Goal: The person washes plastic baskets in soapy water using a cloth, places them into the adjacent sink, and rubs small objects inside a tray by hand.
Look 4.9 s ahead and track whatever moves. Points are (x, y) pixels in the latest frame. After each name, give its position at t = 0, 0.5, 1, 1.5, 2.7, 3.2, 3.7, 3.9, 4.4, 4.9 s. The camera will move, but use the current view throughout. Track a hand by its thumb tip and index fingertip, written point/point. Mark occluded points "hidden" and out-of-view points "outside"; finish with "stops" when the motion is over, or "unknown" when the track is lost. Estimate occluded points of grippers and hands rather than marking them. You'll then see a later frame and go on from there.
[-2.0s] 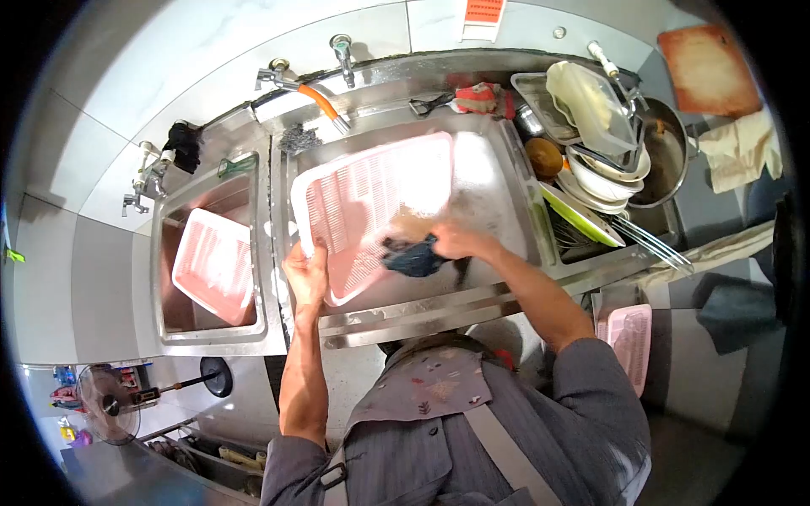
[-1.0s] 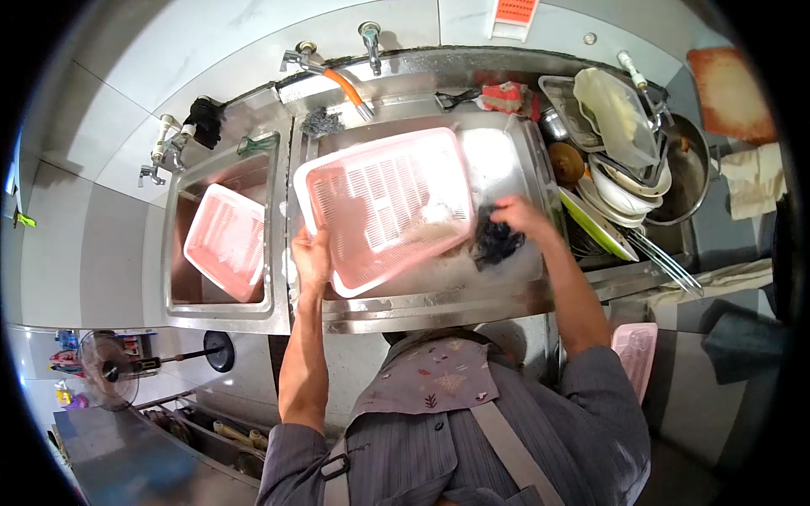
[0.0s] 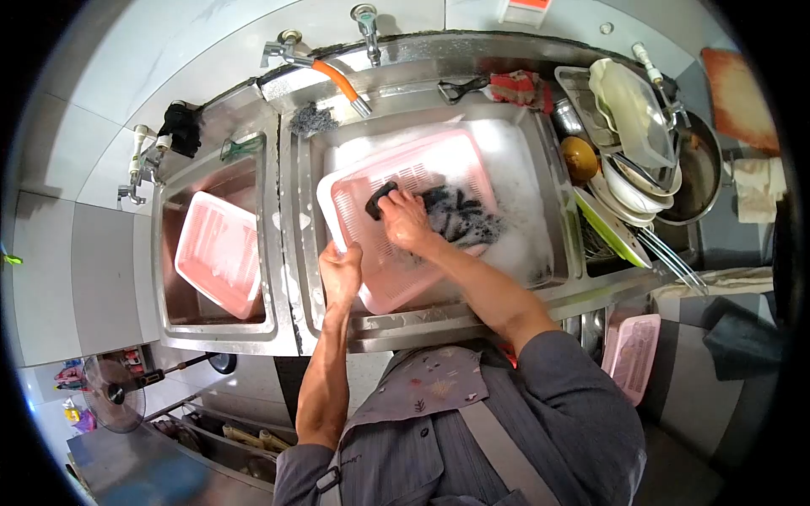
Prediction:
pink plastic basket: (405, 218) (408, 215) (405, 216) (410, 218) (399, 203) (415, 170) (394, 199) (386, 212) (393, 225) (397, 225)
dark dishcloth: (443, 213) (441, 206) (427, 207) (429, 227) (498, 273) (498, 273) (498, 273) (493, 267) (493, 240) (459, 228)
left hand: (356, 246)/(360, 243) (358, 245)/(363, 247) (352, 248)/(354, 246) (354, 243)/(359, 241) (328, 242)/(324, 253) (307, 215)/(288, 218) (297, 227)/(289, 219) (312, 234)/(304, 222) (326, 231)/(329, 233) (330, 236)/(340, 237)
right hand: (386, 217)/(385, 209) (377, 206)/(377, 199) (370, 213)/(366, 205) (380, 231)/(380, 219) (494, 177)/(493, 165) (510, 175)/(505, 172) (478, 232)/(475, 207) (496, 266)/(491, 254) (486, 187)/(476, 189) (446, 212)/(450, 194)

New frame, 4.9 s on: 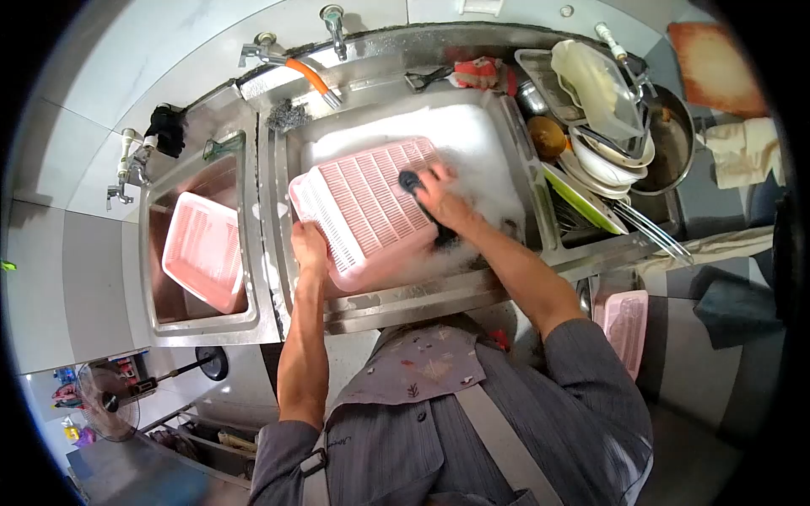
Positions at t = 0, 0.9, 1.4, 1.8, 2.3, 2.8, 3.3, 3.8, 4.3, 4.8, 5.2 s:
pink plastic basket: (370, 209) (383, 209) (374, 197) (388, 198) (380, 218) (379, 194) (398, 196) (388, 175) (376, 187) (374, 196) (383, 201)
dark dishcloth: (428, 205) (474, 190) (407, 145) (397, 185) (464, 211) (453, 149) (372, 140) (379, 208) (454, 190) (461, 160) (451, 131)
left hand: (306, 222)/(316, 224) (310, 227)/(318, 229) (308, 214)/(310, 215) (310, 213)/(313, 210) (299, 223)/(302, 221) (305, 203)/(306, 207) (315, 159)/(340, 157) (313, 166)/(326, 163) (303, 184)/(319, 189) (289, 200)/(303, 206) (302, 188)/(318, 194)
right hand: (417, 193)/(419, 176) (470, 171)/(477, 154) (401, 163)/(401, 136) (348, 142)/(346, 141) (454, 161)/(463, 153) (442, 135)/(457, 123) (324, 164)/(325, 156) (378, 268)/(369, 257) (462, 235)/(446, 228) (454, 162)/(465, 157) (446, 125)/(453, 114)

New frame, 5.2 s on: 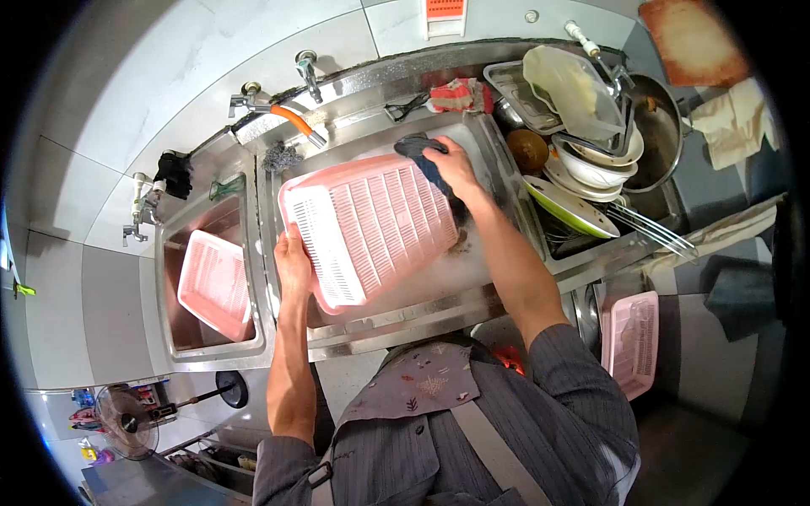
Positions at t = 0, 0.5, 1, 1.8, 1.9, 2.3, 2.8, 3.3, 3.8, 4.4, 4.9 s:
pink plastic basket: (367, 231) (346, 235) (355, 225) (402, 243) (403, 246) (396, 223) (405, 239) (404, 228) (365, 166) (398, 220) (400, 217)
dark dishcloth: (425, 158) (438, 222) hidden hidden hidden hidden hidden hidden (450, 229) hidden hidden
left hand: (291, 225)/(307, 229) (258, 239)/(272, 237) (260, 250)/(268, 237) (336, 250)/(343, 252) (342, 258)/(348, 261) (329, 238)/(336, 238) (342, 250)/(342, 254) (339, 247)/(338, 252) (281, 196)/(287, 193) (339, 251)/(329, 241) (333, 242)/(328, 246)
right hand: (424, 152)/(432, 140) (434, 233)/(435, 219) (442, 156)/(426, 162) (459, 192)/(448, 200) (460, 200)/(451, 205) (453, 169)/(458, 180) (462, 193)/(467, 203) (462, 185)/(468, 191) (463, 116)/(461, 110) (463, 211)/(472, 199) (471, 202)/(473, 193)

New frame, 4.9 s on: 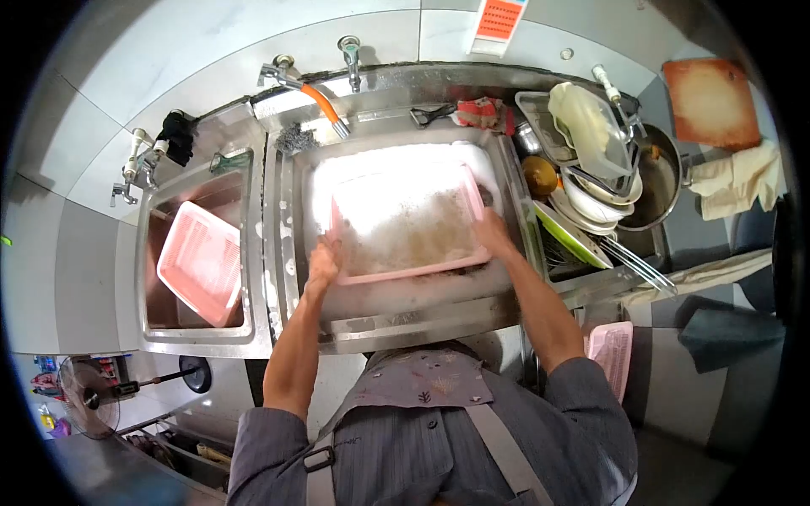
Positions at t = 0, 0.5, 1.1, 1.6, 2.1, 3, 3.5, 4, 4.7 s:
pink plastic basket: (408, 221) (413, 207) (433, 211) (403, 224) (411, 220) (367, 179) (371, 217) (376, 153) (341, 177)
left hand: (337, 236)/(329, 239) (367, 264)/(368, 265) (371, 256)/(369, 257) (335, 246)/(331, 239) (351, 255)/(348, 262) (389, 256)/(389, 256) (365, 260)/(361, 255) (367, 245)/(354, 233) (280, 252)/(286, 244)
right hand: (477, 217)/(480, 209) (462, 191)/(466, 174) (491, 189)/(497, 182) (475, 235)/(480, 238) (481, 213)/(489, 204) (440, 179)/(442, 166) (420, 227)/(420, 222) (484, 177)/(488, 166) (449, 178)/(434, 183)

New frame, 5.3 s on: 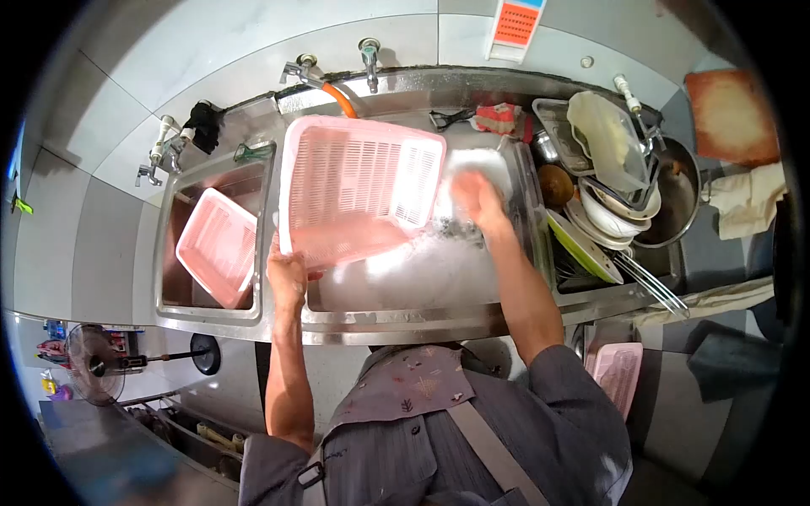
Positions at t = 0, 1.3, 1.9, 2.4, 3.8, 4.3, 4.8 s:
pink plastic basket: (359, 187) (360, 181) (366, 162) (435, 176) (379, 132) (378, 136) (291, 209)
left hand: (298, 253)/(290, 228) (302, 245)/(298, 233) (322, 237)/(318, 223) (368, 260)/(372, 258) (368, 237)/(365, 228) (327, 185)/(327, 180) (346, 255)/(344, 251)
right hand: (474, 171)/(463, 173) (454, 177)/(445, 177) (472, 182)/(476, 177) (523, 184)/(528, 184) (519, 156)/(506, 118) (521, 158)/(504, 125) (384, 197)/(367, 174)

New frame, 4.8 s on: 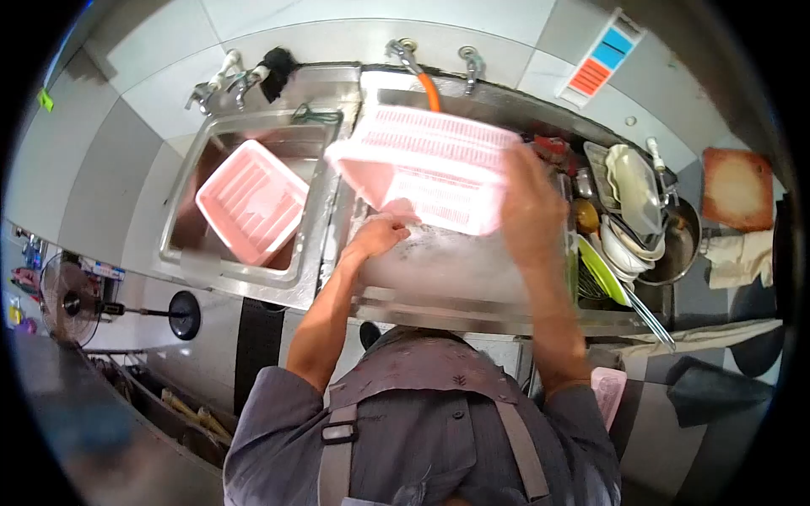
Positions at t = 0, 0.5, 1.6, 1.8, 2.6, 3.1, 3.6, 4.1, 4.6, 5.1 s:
pink plastic basket: (424, 167) (423, 119) (238, 188) (243, 192) (246, 193) (252, 192) (259, 198) (292, 188) (292, 188) hidden
pink plastic basket: (607, 395) (607, 395) (607, 395) (607, 395) (607, 395) (607, 395) (607, 395) (604, 403) (600, 404) (601, 414)
left hand: (408, 235)/(402, 232) (411, 242)/(400, 229) (284, 219)/(274, 206) (287, 226)/(283, 219) (288, 224)/(286, 219) (295, 210)/(287, 211) (290, 203)/(285, 198) (389, 184)/(384, 174) (484, 236)/(485, 229) (511, 244)/(515, 237)
right hand: (518, 182)/(514, 159) (545, 161)/(549, 138) (385, 228)/(386, 214) (393, 234)/(395, 222) (410, 243)/(412, 236) (447, 266)/(450, 260) (531, 299)/(530, 293) (573, 408)/(561, 405) (573, 418)/(570, 413) (571, 438)/(570, 433)

